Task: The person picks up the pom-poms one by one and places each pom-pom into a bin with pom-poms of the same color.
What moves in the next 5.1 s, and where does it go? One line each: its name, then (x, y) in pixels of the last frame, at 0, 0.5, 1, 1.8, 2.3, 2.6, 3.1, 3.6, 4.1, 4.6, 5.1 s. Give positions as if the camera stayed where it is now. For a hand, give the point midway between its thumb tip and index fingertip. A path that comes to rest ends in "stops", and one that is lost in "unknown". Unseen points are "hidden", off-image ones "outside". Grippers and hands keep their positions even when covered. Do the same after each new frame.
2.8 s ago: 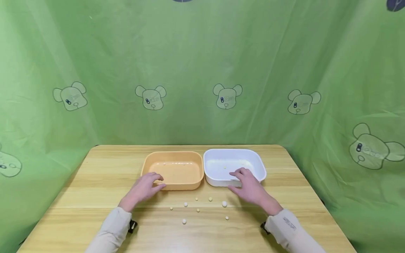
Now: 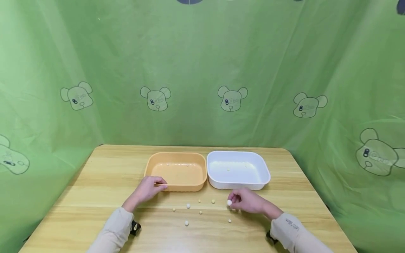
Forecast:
large white pom-pom: (229, 202) (224, 194) (219, 182) (206, 173) (201, 169) (199, 168) (197, 166) (195, 165) (191, 167) stops
right hand: (238, 203) (234, 195) (228, 184) (216, 173) (211, 170) (210, 168) (208, 167) (205, 166) (206, 165) (214, 167) (228, 178)

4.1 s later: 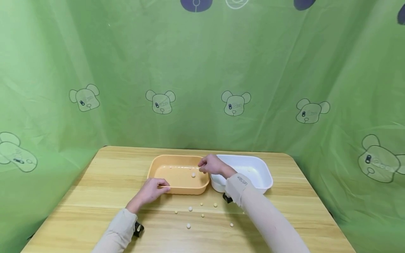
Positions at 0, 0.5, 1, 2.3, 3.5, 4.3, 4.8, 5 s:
small white pom-pom: (232, 225) (232, 225) (232, 225) (232, 225) (232, 224) (233, 217) (233, 211) (232, 208)
right hand: (209, 168) (217, 170) (230, 181) (245, 220) (242, 224) (242, 217) (243, 211) (242, 209)

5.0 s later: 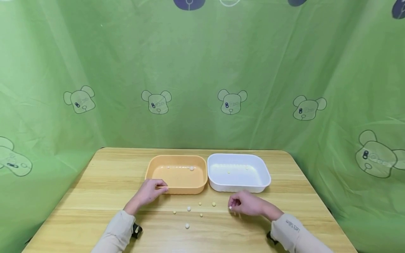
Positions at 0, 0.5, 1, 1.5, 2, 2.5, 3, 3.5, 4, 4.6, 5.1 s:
small white pom-pom: (230, 207) (226, 201) (222, 193) (218, 185) (212, 179) (207, 174) (204, 171) (200, 169) (196, 168) (192, 168) (192, 167)
right hand: (240, 208) (236, 201) (231, 194) (228, 185) (222, 179) (218, 175) (214, 171) (211, 168) (207, 169) (203, 167) (203, 167)

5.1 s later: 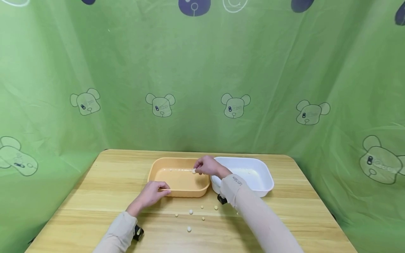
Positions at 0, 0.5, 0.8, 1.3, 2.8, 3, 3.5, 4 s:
small white pom-pom: (194, 170) (183, 187) stops
right hand: (205, 170) (204, 168) (206, 170) (209, 181) (200, 225) stops

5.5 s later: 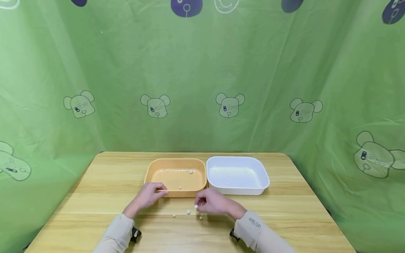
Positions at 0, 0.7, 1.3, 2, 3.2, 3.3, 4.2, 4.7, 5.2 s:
medium white pom-pom: (196, 207) (199, 194) (202, 183) (200, 179) (193, 170) (192, 170) (187, 170) (198, 184) (198, 184)
right hand: (206, 207) (210, 195) (211, 184) (211, 179) (204, 171) (203, 171) (199, 171) stops

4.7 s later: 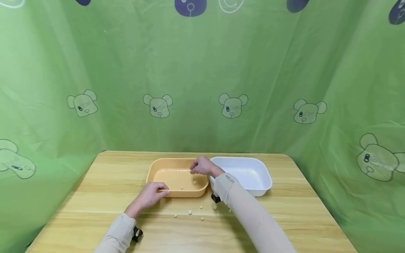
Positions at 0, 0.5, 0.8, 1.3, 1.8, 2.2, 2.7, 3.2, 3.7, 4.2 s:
right hand: (200, 170) (201, 172) (205, 177) (207, 191) (207, 204) (204, 210) (200, 210) (199, 212) stops

